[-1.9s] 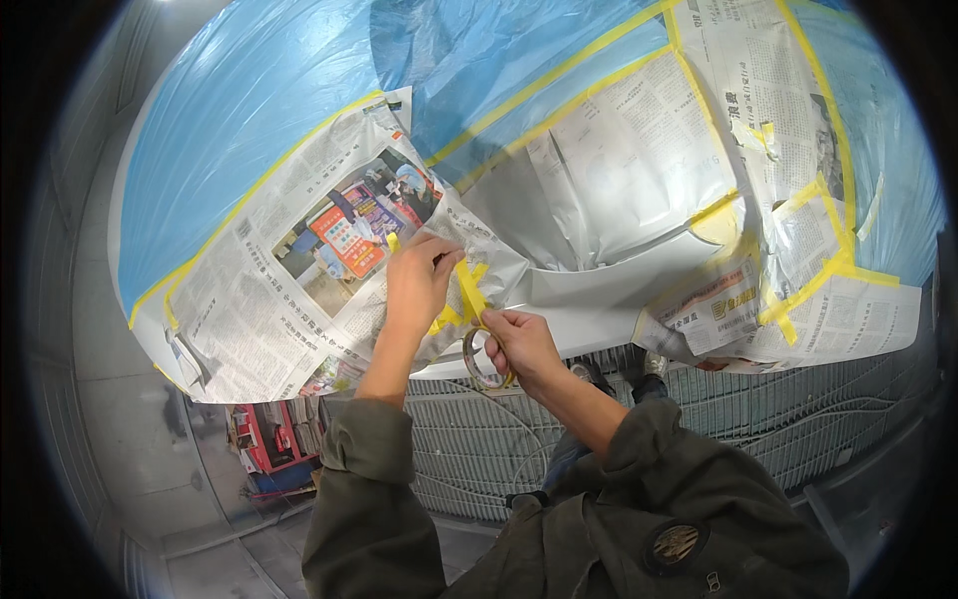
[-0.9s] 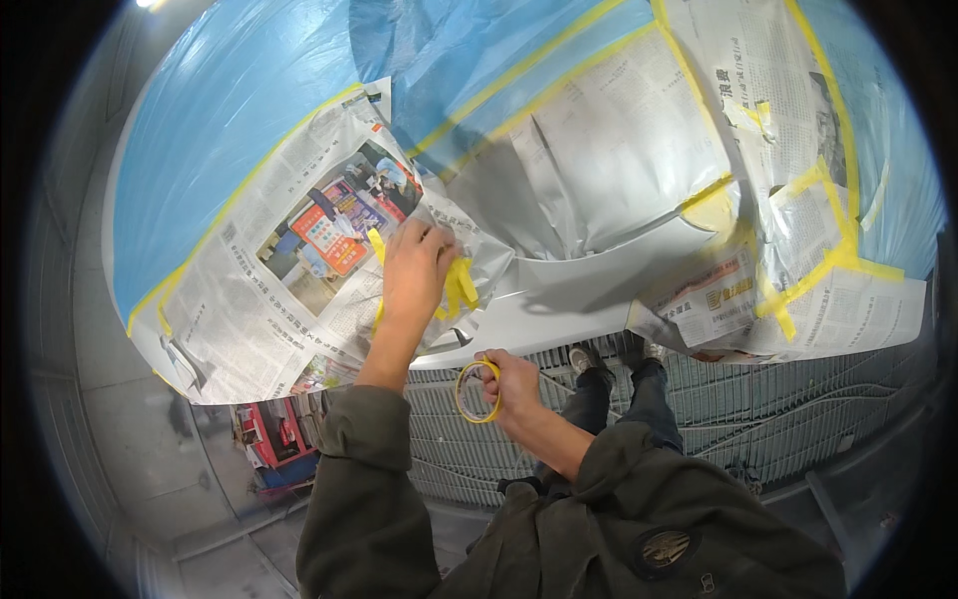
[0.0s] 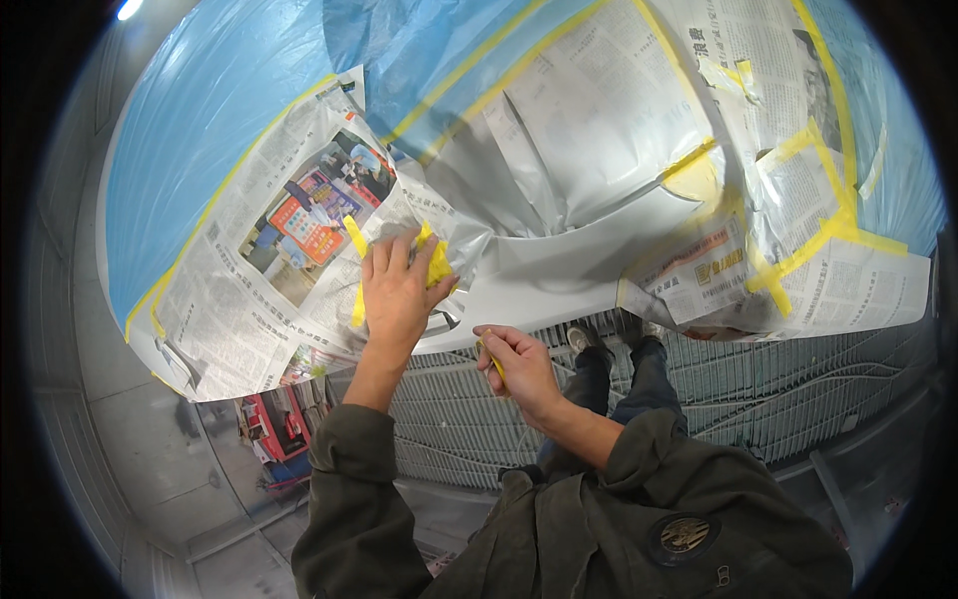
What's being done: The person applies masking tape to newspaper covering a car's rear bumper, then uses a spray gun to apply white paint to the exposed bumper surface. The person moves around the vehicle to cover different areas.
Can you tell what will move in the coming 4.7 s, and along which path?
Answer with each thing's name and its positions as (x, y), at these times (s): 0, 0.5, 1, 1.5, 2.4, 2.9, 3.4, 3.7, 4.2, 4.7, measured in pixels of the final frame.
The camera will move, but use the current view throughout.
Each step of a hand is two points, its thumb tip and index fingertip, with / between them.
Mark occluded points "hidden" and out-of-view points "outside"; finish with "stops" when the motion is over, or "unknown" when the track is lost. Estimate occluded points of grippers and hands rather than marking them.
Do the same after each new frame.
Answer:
roll of yellow masking tape: (493, 362) (476, 359) (468, 333) (479, 384) (448, 353) (504, 255) (504, 247) (417, 278) (454, 347) (462, 356)
left hand: (449, 279)/(433, 239) (462, 344)/(460, 341) (453, 264)/(447, 255) (454, 261)/(442, 254) (430, 337)/(427, 333) (418, 296)/(413, 303) (472, 329)/(446, 288) (492, 316)/(464, 266) (440, 309)/(401, 260) (376, 267)/(357, 221)
right hand: (487, 336)/(472, 332) (474, 353)/(468, 327) (467, 291)/(455, 300) (482, 345)/(468, 350) (461, 362)/(449, 346) (443, 271)/(446, 270) (448, 273)/(451, 271) (408, 255)/(407, 249) (459, 335)/(450, 332) (470, 346)/(461, 345)

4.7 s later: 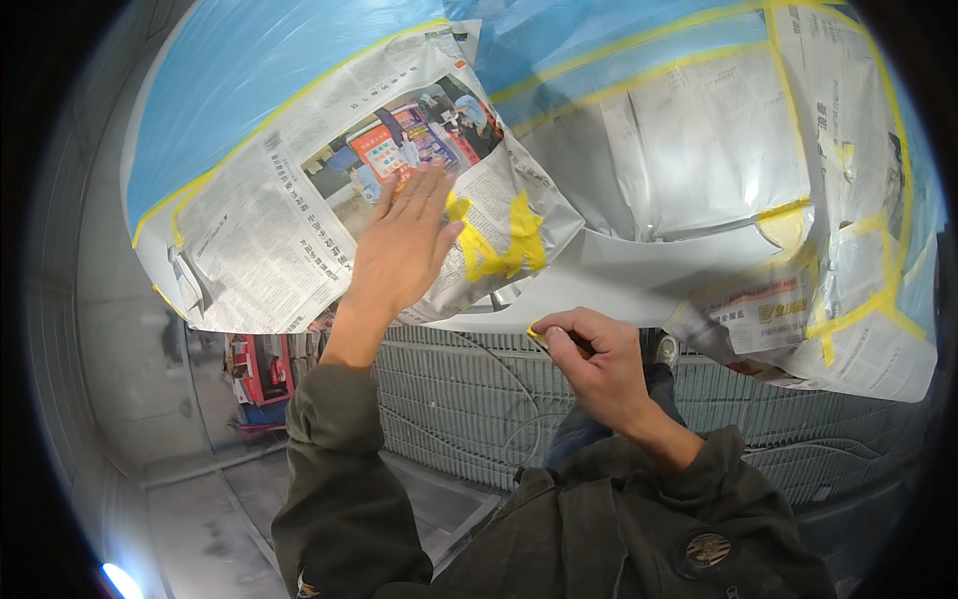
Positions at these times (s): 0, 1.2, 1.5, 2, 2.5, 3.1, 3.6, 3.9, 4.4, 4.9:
roll of yellow masking tape: (551, 341) (522, 360) (539, 380) (672, 417) (637, 545) outside outside hidden hidden hidden
blue spray gun with grey cup: hidden hidden hidden hidden (647, 493) (647, 493) (647, 493) (647, 493) (644, 499) (639, 514)
left hand: (457, 226)/(449, 173) (462, 323)/(471, 290) (480, 354)/(482, 344) (577, 439)/(571, 435) (578, 462)/(580, 459) (563, 482)/(564, 476) (510, 491)/(510, 482) (527, 459)/(534, 451) (545, 445)/(551, 433) (564, 501)/(584, 487)
right hand: (554, 333)/(541, 330) (527, 369)/(516, 330) (547, 388)/(533, 352) (676, 424)/(683, 401) (629, 546)/(645, 546) outside (574, 564)/(579, 565) (627, 486)/(623, 486) (640, 477)/(641, 473) (620, 496)/(622, 498)

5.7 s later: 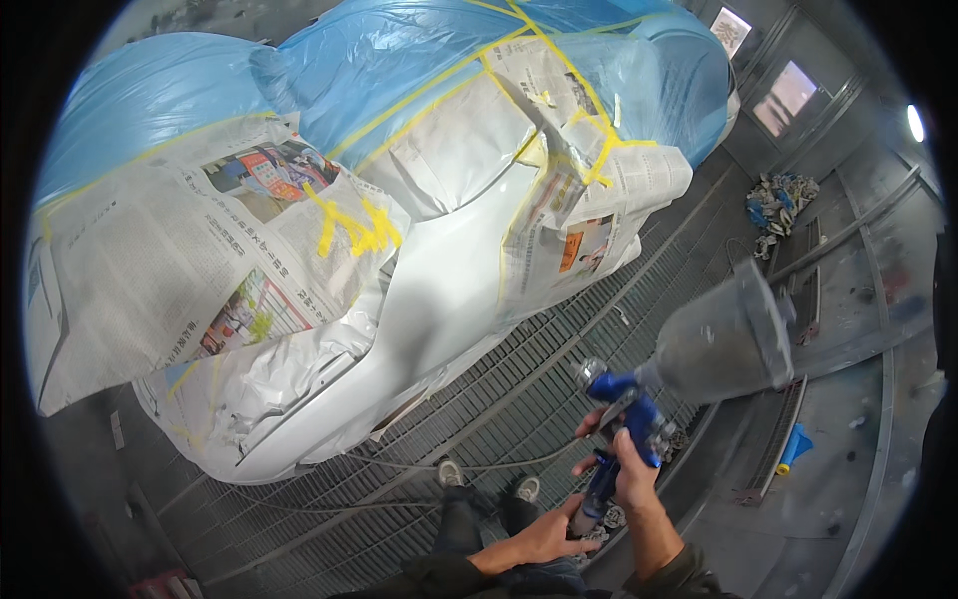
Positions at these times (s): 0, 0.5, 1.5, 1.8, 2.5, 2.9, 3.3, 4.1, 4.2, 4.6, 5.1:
blue spray gun with grey cup: (638, 409) (689, 185) (514, 251) (507, 244) (509, 250) (494, 221) (607, 151) (626, 181) (626, 182) (581, 232) (600, 183)
grey air hose: hidden (562, 489) (428, 545) (401, 536) (470, 554) (497, 538) (552, 468) (551, 457) (543, 451) (540, 486) (553, 442)
left hand: (589, 546)/(584, 501) (477, 505)/(472, 518) (364, 564)/(380, 581) (359, 570)/(375, 587) (374, 558)/(378, 569) (394, 538)/(400, 553) (459, 508)/(459, 520) (479, 504)/(481, 515) (477, 505)/(479, 517) (455, 517)/(461, 532) (482, 503)/(483, 521)
right hand: (623, 428)/(602, 403) (660, 201)/(648, 199) (494, 272)/(485, 273) (482, 266)/(471, 265) (491, 275)/(481, 275) (487, 243)/(485, 258) (590, 169)/(592, 179) (615, 205)/(608, 205) (615, 204)/(610, 201) (581, 252)/(570, 253) (594, 209)/(590, 206)

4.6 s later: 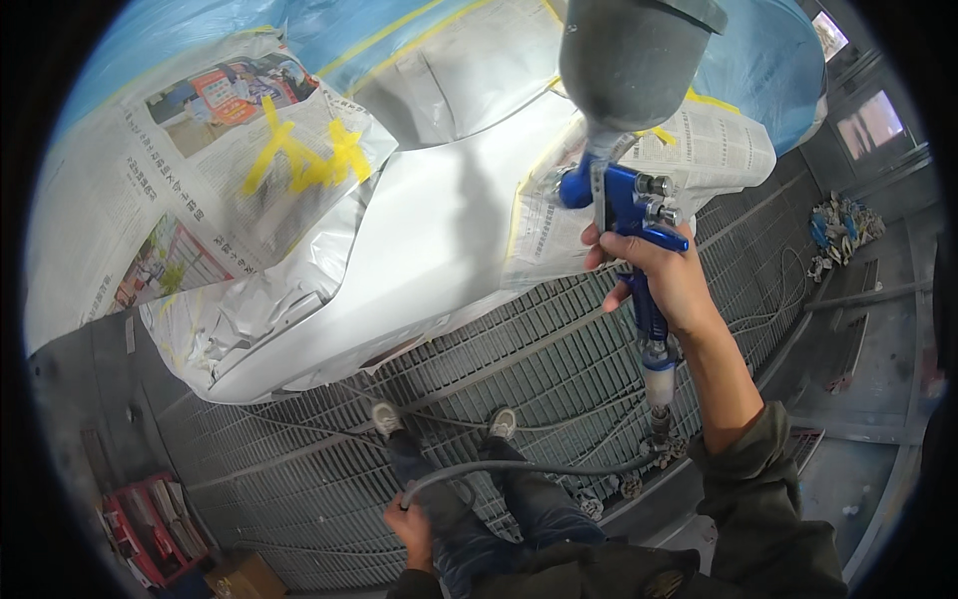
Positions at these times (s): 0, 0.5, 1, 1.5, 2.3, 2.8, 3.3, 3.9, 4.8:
blue spray gun with grey cup: (620, 198) (662, 137) (475, 258) (608, 205) (378, 427) (213, 419) (198, 424) (281, 424) (384, 365)
grey air hose: (524, 466) (548, 423) (490, 490) (513, 460) (429, 545) (353, 551) (348, 551) (414, 531) (414, 522)
left hand: (411, 491)/(414, 508) (442, 484)/(438, 503) (383, 508)/(393, 526) (411, 506)/(410, 526) (352, 546)/(354, 560) (312, 586)/outside outside (352, 573)/(344, 568) (337, 566)/(338, 562)
right hand: (612, 229)/(598, 225) (646, 170)/(643, 165) (467, 303)/(472, 299) (583, 241)/(602, 217) (372, 456)/(374, 437) (219, 444)/(218, 415) (209, 444)/(203, 416) (286, 452)/(285, 414) (377, 395)/(388, 387)

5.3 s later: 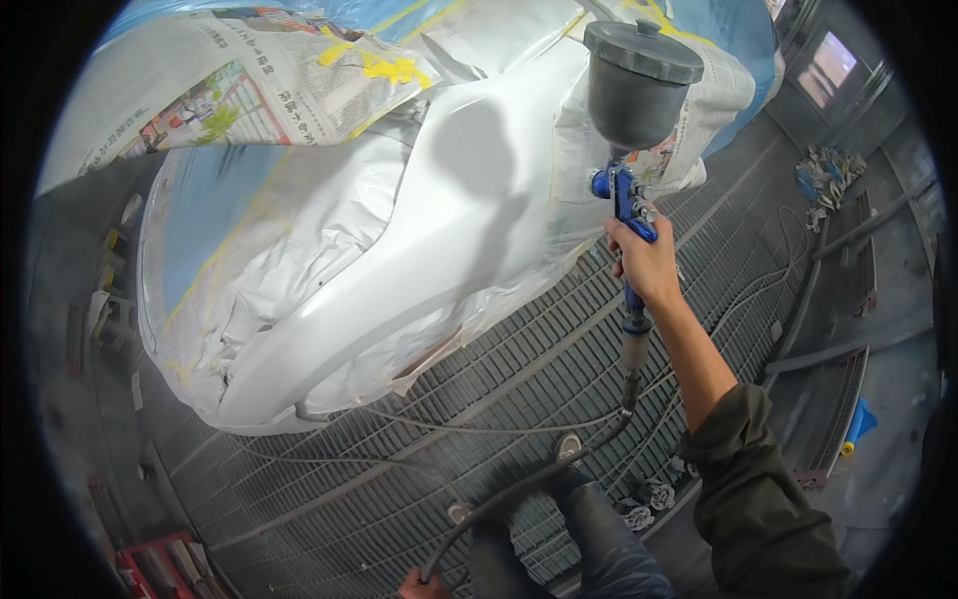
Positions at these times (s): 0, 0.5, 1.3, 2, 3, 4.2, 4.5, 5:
blue spray gun with grey cup: (623, 190) (537, 286) (256, 478) (500, 331) (339, 447) (566, 329) (574, 310) (568, 318)
grey air hose: (527, 482) (505, 519) (423, 571) (490, 501) (435, 504) (513, 453) (514, 443) (513, 441)
left hand: (429, 573)/(427, 569) (407, 579)/(403, 570) outside (393, 539)/(387, 526) (374, 540)/(377, 545) (449, 470)/(443, 474) (455, 470)/(448, 475) (461, 468)/(454, 471)
right hand: (607, 220)/(611, 218) (529, 330)/(530, 290) (282, 492)/(260, 458) (497, 365)/(497, 338) (371, 459)/(341, 427) (557, 350)/(555, 333) (561, 330)/(563, 312) (555, 332)/(556, 333)

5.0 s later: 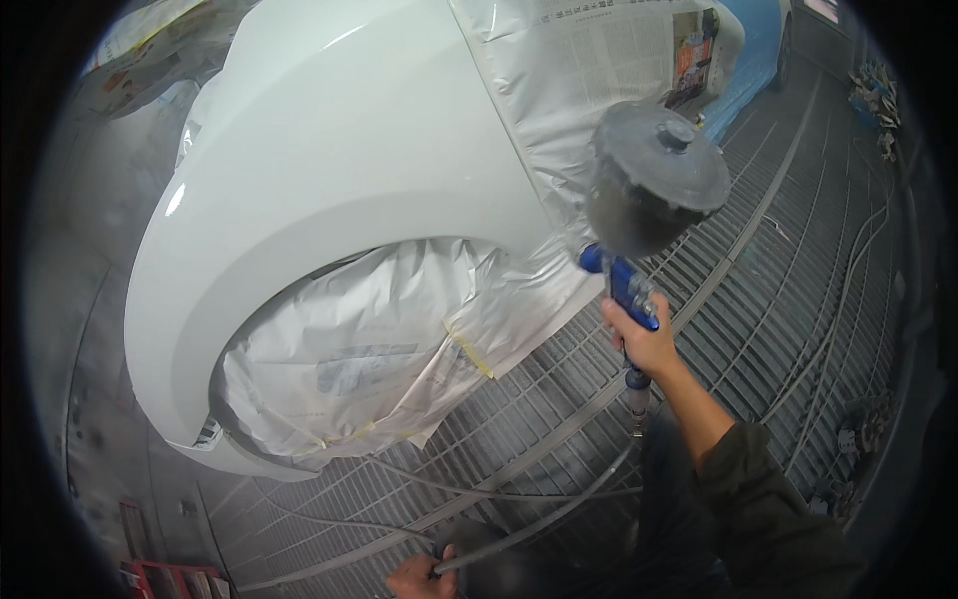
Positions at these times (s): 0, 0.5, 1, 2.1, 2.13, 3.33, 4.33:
blue spray gun with grey cup: (620, 277) (608, 318) (644, 250) (722, 110) (727, 139) outside (678, 285)
grey air hose: (551, 518) (543, 534) (545, 524) outside outside outside outside
left hand: (447, 557)/(437, 560) (443, 564)/(434, 566) (330, 576)/(328, 566) outside outside outside unknown
right hand: (601, 307)/(605, 311) (592, 338)/(597, 347) (623, 276)/(617, 265) (701, 121)/(693, 133) (708, 154)/(700, 164) outside (664, 293)/(655, 296)

